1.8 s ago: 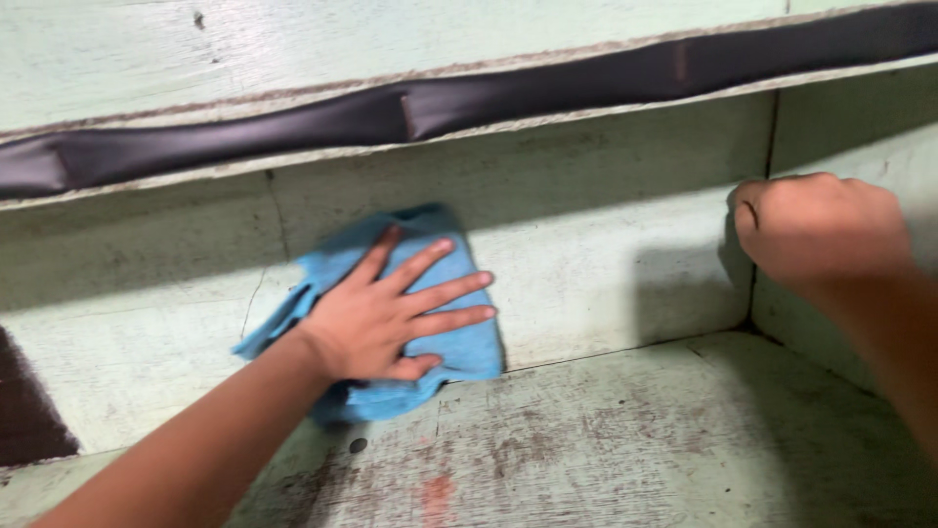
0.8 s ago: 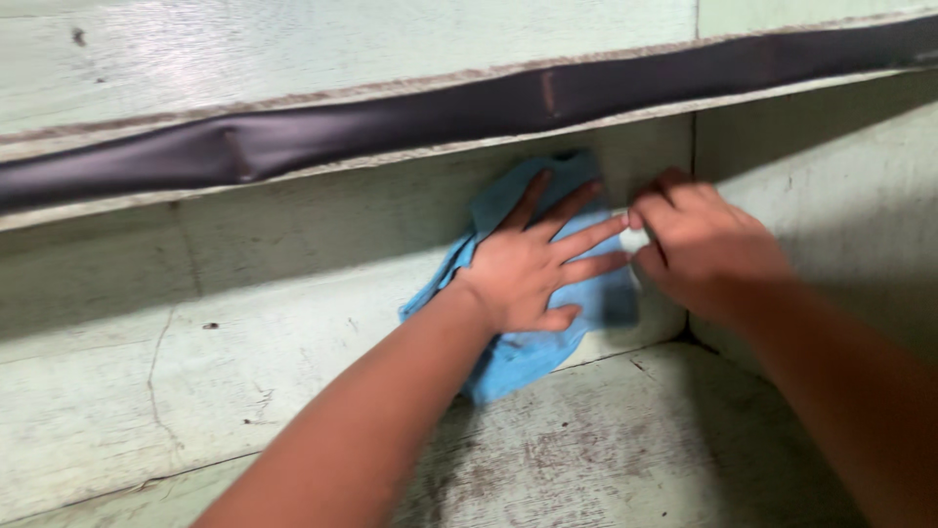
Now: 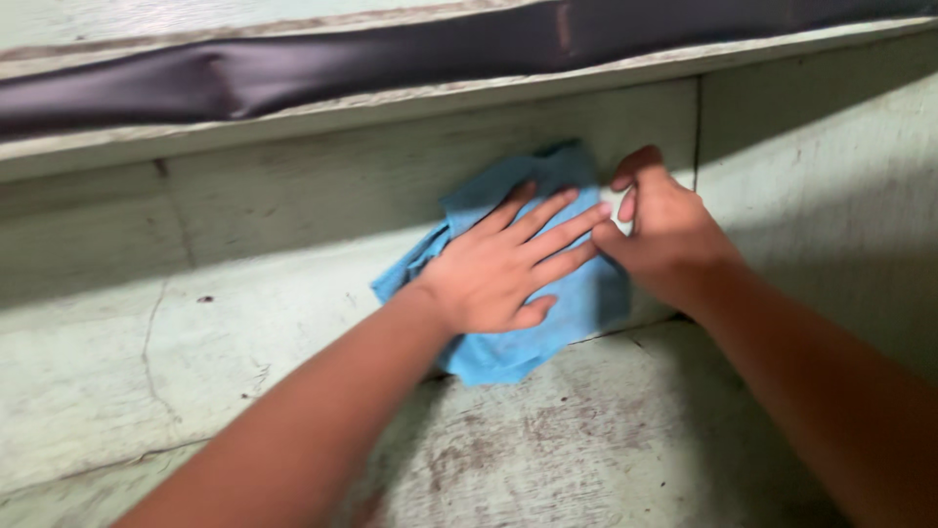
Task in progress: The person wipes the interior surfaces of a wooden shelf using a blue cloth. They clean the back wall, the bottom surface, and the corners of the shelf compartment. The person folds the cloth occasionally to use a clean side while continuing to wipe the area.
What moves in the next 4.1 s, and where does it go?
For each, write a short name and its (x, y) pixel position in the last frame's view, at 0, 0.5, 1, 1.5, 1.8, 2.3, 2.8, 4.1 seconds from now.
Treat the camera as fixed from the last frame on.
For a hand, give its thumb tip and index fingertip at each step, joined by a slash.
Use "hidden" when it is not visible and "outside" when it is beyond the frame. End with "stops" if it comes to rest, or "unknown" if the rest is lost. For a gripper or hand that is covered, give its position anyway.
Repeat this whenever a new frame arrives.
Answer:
blue cloth: (513, 267) (448, 303) (469, 316) (474, 351) (436, 390) (475, 378) (421, 378) (415, 295)
left hand: (545, 300)/(582, 245) (400, 301)/(364, 262) (396, 294)/(355, 290) (386, 330)/(393, 330) (355, 365)/(362, 349) (347, 338)/(293, 249) (454, 355)/(372, 224) (466, 362)/(473, 245)
right hand: (602, 232)/(622, 190) (492, 286)/(502, 262) (470, 285)/(461, 232) (475, 270)/(466, 234) (439, 327)/(437, 275) (457, 275)/(461, 262) (421, 266)/(414, 244) (540, 247)/(527, 184)

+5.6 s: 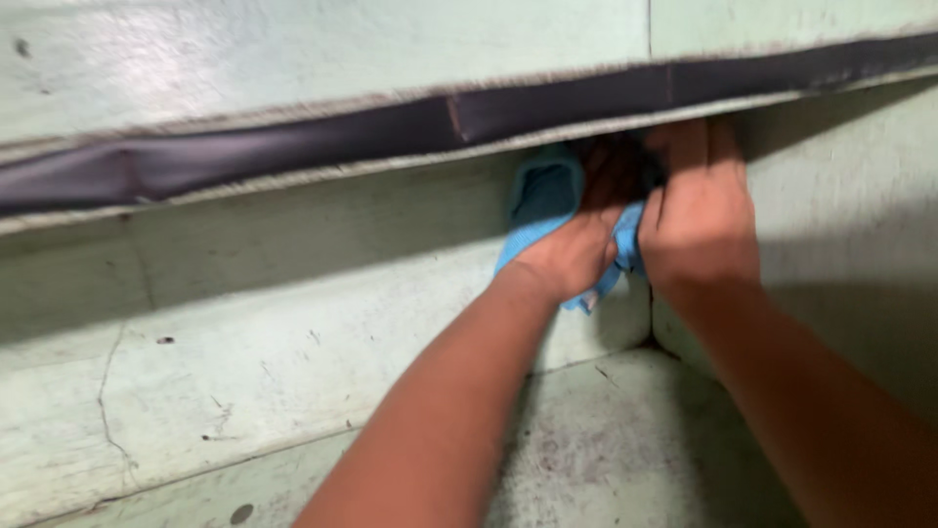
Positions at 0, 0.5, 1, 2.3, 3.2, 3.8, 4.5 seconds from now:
blue cloth: (575, 220) (592, 299) (520, 276) (582, 234) (576, 230) (550, 279) (575, 278)
left hand: (617, 239)/(639, 173) (601, 353)/(641, 306) (519, 324)/(568, 261) (609, 280)/(641, 219) (601, 274)/(643, 225) (563, 332)/(612, 282) (585, 345)/(633, 313)
right hand: (660, 190)/(657, 142) (669, 194)/(659, 150) (661, 198)/(648, 165) (669, 197)/(653, 158) (667, 195)/(650, 158) (656, 202)/(637, 162) (663, 201)/(642, 167)

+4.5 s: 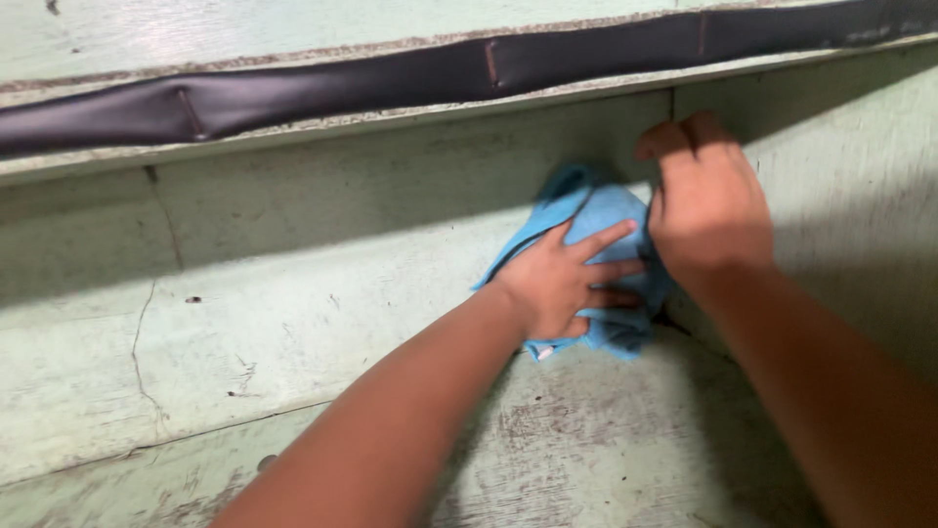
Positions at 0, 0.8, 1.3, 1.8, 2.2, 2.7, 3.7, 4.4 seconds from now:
blue cloth: (579, 264) (402, 239) (407, 267) (451, 234) (420, 270) (327, 223) (125, 282) (53, 328)
left hand: (588, 330)/(636, 300) (446, 284)/(472, 221) (337, 297)/(360, 234) (164, 383)/(193, 297) (100, 410)/(136, 313) outside outside outside
right hand: (669, 186)/(649, 151) (618, 209)/(599, 173) (353, 298)/(382, 195) (433, 307)/(375, 255) (437, 330)/(353, 310) (330, 298)/(249, 270) (153, 363)/outside (100, 396)/outside

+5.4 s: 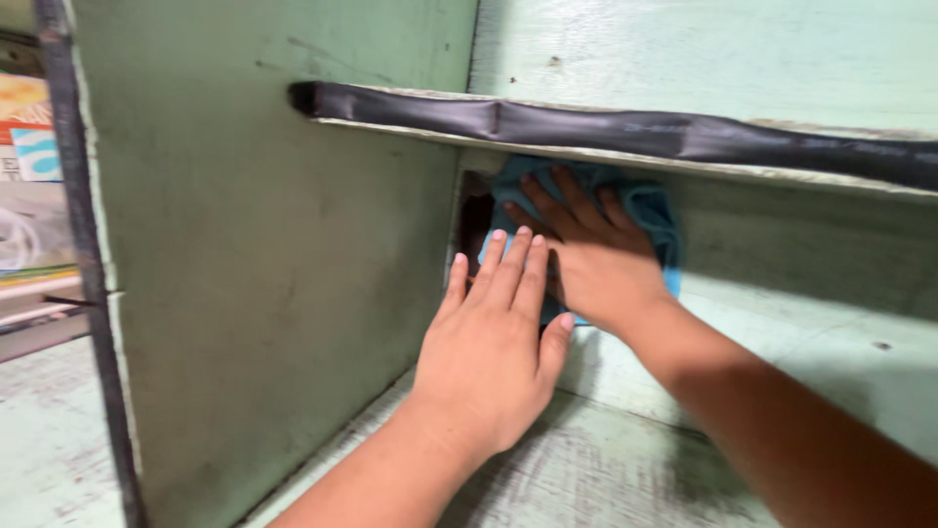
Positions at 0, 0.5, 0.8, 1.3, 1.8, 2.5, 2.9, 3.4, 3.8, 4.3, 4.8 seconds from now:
blue cloth: (583, 239) (563, 228) (600, 330) (648, 326) (722, 325) (824, 296) (931, 296) outside outside outside outside
left hand: (564, 317)/(531, 240) (551, 312)/(517, 236) (542, 311)/(509, 237) (547, 324)/(517, 250) (560, 339)/(537, 262) (587, 361)/(574, 280) (595, 367)/(585, 285) (601, 378)/(594, 293) (594, 380)/(592, 293) (599, 405)/(613, 319) (689, 429)/(744, 341)
right hand: (539, 270)/(525, 215) (525, 276)/(500, 222) (561, 379)/(523, 331) (643, 379)/(573, 336) (716, 374)/(616, 338) (778, 382)/(698, 308) (877, 374)/(784, 302) (908, 403)/(822, 322) outside/(884, 336) outside/(844, 324) outside/(881, 372)

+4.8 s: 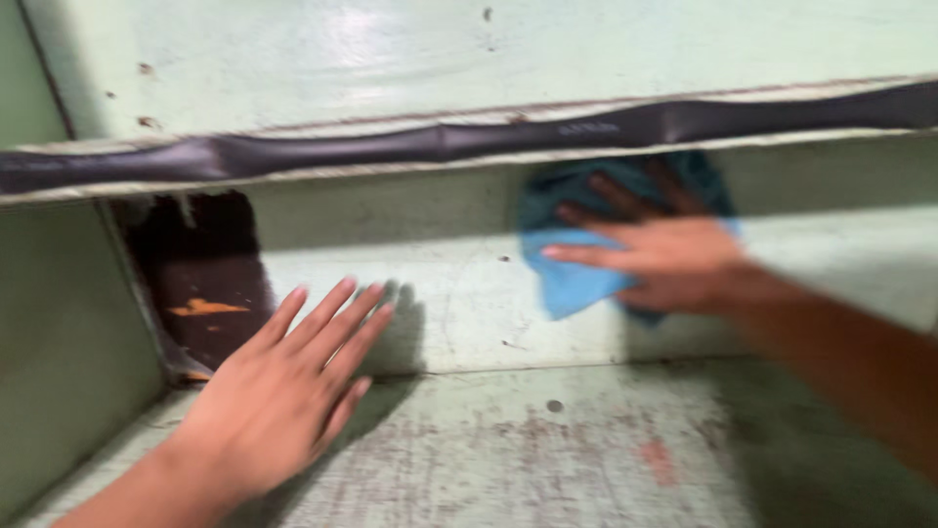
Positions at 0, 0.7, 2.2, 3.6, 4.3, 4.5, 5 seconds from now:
blue cloth: (624, 235) (676, 284) (713, 265) (850, 218) (866, 232) stops
left hand: (366, 390)/(391, 302) (671, 343)/(629, 305) (811, 332)/(826, 250) outside (933, 220)/outside (931, 219)/outside (897, 216)/outside
right hand: (628, 315)/(551, 285) (683, 343)/(610, 282) (809, 314)/(796, 280) (926, 265)/(926, 240) outside outside (907, 235)/outside

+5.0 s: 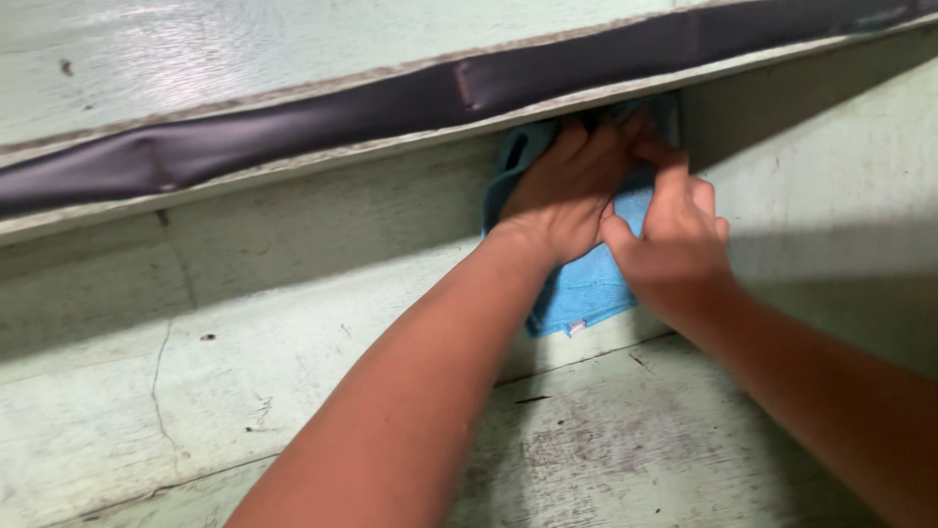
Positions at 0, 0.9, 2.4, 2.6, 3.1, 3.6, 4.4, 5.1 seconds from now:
blue cloth: (583, 220) (373, 285) (75, 340) (26, 344) outside outside outside outside
left hand: (609, 202)/(631, 137) (393, 266)/(392, 181) (10, 351)/outside outside outside outside outside outside
right hand: (610, 220)/(658, 151) (396, 320)/(400, 183) (29, 370)/outside outside outside outside outside outside

